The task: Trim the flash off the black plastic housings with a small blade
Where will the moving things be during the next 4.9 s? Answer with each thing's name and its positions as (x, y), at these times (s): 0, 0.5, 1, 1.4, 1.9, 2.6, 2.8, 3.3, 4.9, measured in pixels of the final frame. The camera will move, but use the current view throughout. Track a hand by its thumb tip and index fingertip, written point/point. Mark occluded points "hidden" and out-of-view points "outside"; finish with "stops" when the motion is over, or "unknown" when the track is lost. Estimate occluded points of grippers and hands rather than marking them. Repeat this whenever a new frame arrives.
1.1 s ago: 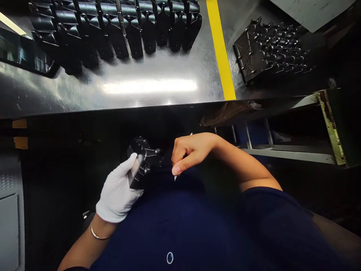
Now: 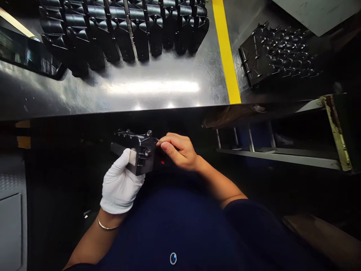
black plastic housing: (135, 151) (134, 150) (128, 150) (126, 151) (134, 154) (134, 152) (132, 165) (103, 152) (99, 159)
small trimming blade: (166, 143) (172, 148) (168, 143) (165, 142) (175, 138) (167, 143) (175, 129) (169, 156) (171, 149)
left hand: (127, 153)/(127, 141) (130, 157)/(128, 145) (132, 158)/(130, 147) (130, 158)/(129, 146) (130, 166)/(124, 159) (133, 160)/(132, 150) (131, 165)/(124, 169) (136, 159)/(131, 156) (141, 165)/(136, 166)
right hand: (162, 145)/(157, 149) (166, 150)/(163, 153) (162, 144)/(157, 146) (158, 143)/(152, 146) (169, 135)/(164, 139) (160, 144)/(154, 147) (167, 130)/(162, 135) (161, 157)/(164, 165) (162, 147)/(160, 150)

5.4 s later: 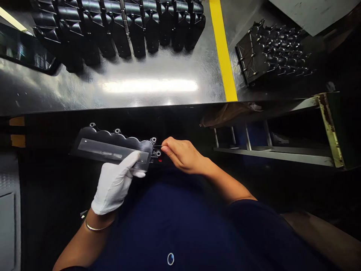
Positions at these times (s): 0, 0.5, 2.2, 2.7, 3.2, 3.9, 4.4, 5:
black plastic housing: (114, 148) (111, 148) (136, 151) hidden hidden (146, 151) (149, 173) (149, 166)
small trimming blade: (172, 148) (176, 148) (185, 145) (185, 143) (185, 142) (177, 148) (174, 153) (172, 150)
left hand: (142, 152)/(140, 154) (141, 154)/(140, 152) (147, 154)/(147, 164) unknown
right hand: (162, 148)/(160, 150) (159, 145)/(163, 154) (162, 162)/(175, 161) (162, 179)/(172, 156) (162, 177)/(177, 158) (159, 156)/(155, 143) (160, 156)/(159, 158) (162, 150)/(165, 159)

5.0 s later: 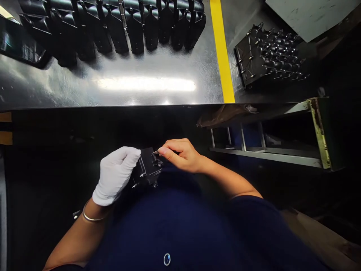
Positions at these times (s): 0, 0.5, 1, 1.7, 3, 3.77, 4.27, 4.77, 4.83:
black plastic housing: (147, 167) (147, 167) (147, 168) (144, 166) (144, 161) (146, 162) (145, 160) (144, 161) (143, 162)
small trimming blade: (170, 151) (170, 150) (169, 152) (172, 152) (174, 147) (176, 151) (178, 143) (176, 147) (175, 149)
left hand: (140, 149)/(139, 157) (140, 152)/(140, 158) (138, 151)/(138, 157) (137, 149)/(136, 156) (137, 142)/(135, 157) (140, 141)/(138, 154) (139, 135)/(143, 149) (137, 136)/(141, 150) (137, 136)/(141, 151)
right hand: (160, 151)/(163, 159) (157, 151)/(158, 159) (157, 154)/(160, 161) (158, 158)/(160, 163) (150, 166)/(164, 155) (157, 171)/(169, 164) (162, 144)/(162, 145) (159, 147)/(159, 149) (159, 151)/(158, 153)

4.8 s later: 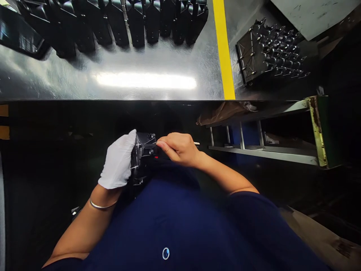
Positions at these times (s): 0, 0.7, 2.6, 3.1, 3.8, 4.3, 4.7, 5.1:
black plastic housing: (251, 53) (251, 53) (239, 66) (143, 116) (138, 124) stops
small trimming blade: (175, 143) (178, 153) hidden (189, 92) (173, 95) (174, 95) (175, 98) (176, 97)
right hand: (159, 144)/(158, 147) (166, 157)/(170, 164) (238, 82)/(243, 83) (170, 84)/(168, 85) (151, 90)/(156, 95) (152, 89)/(157, 94) (154, 92)/(160, 98) (153, 89)/(160, 96)

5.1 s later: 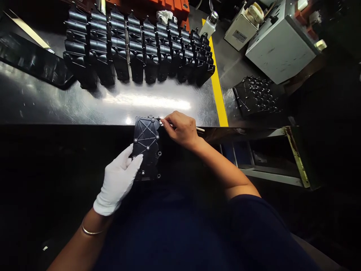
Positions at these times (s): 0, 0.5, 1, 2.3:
small trimming blade: (180, 125) (182, 135) (183, 128) (182, 131)
right hand: (162, 118)/(165, 123) (165, 135)/(167, 136) (162, 133)/(166, 135) (163, 132)/(166, 133)

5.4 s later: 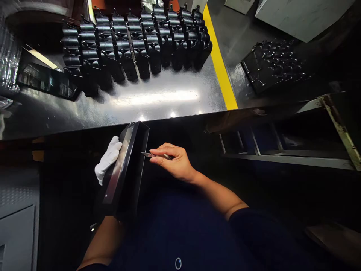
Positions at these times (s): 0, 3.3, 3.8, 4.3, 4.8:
black plastic housing: hidden hidden hidden (119, 142) (142, 157)
small trimming blade: (158, 156) (151, 156) (148, 155) (162, 165) (165, 142)
right hand: (148, 163)/(147, 157) (147, 157)/(146, 156) (143, 155)/(142, 154) (162, 168)/(156, 166) (162, 143)/(158, 141)

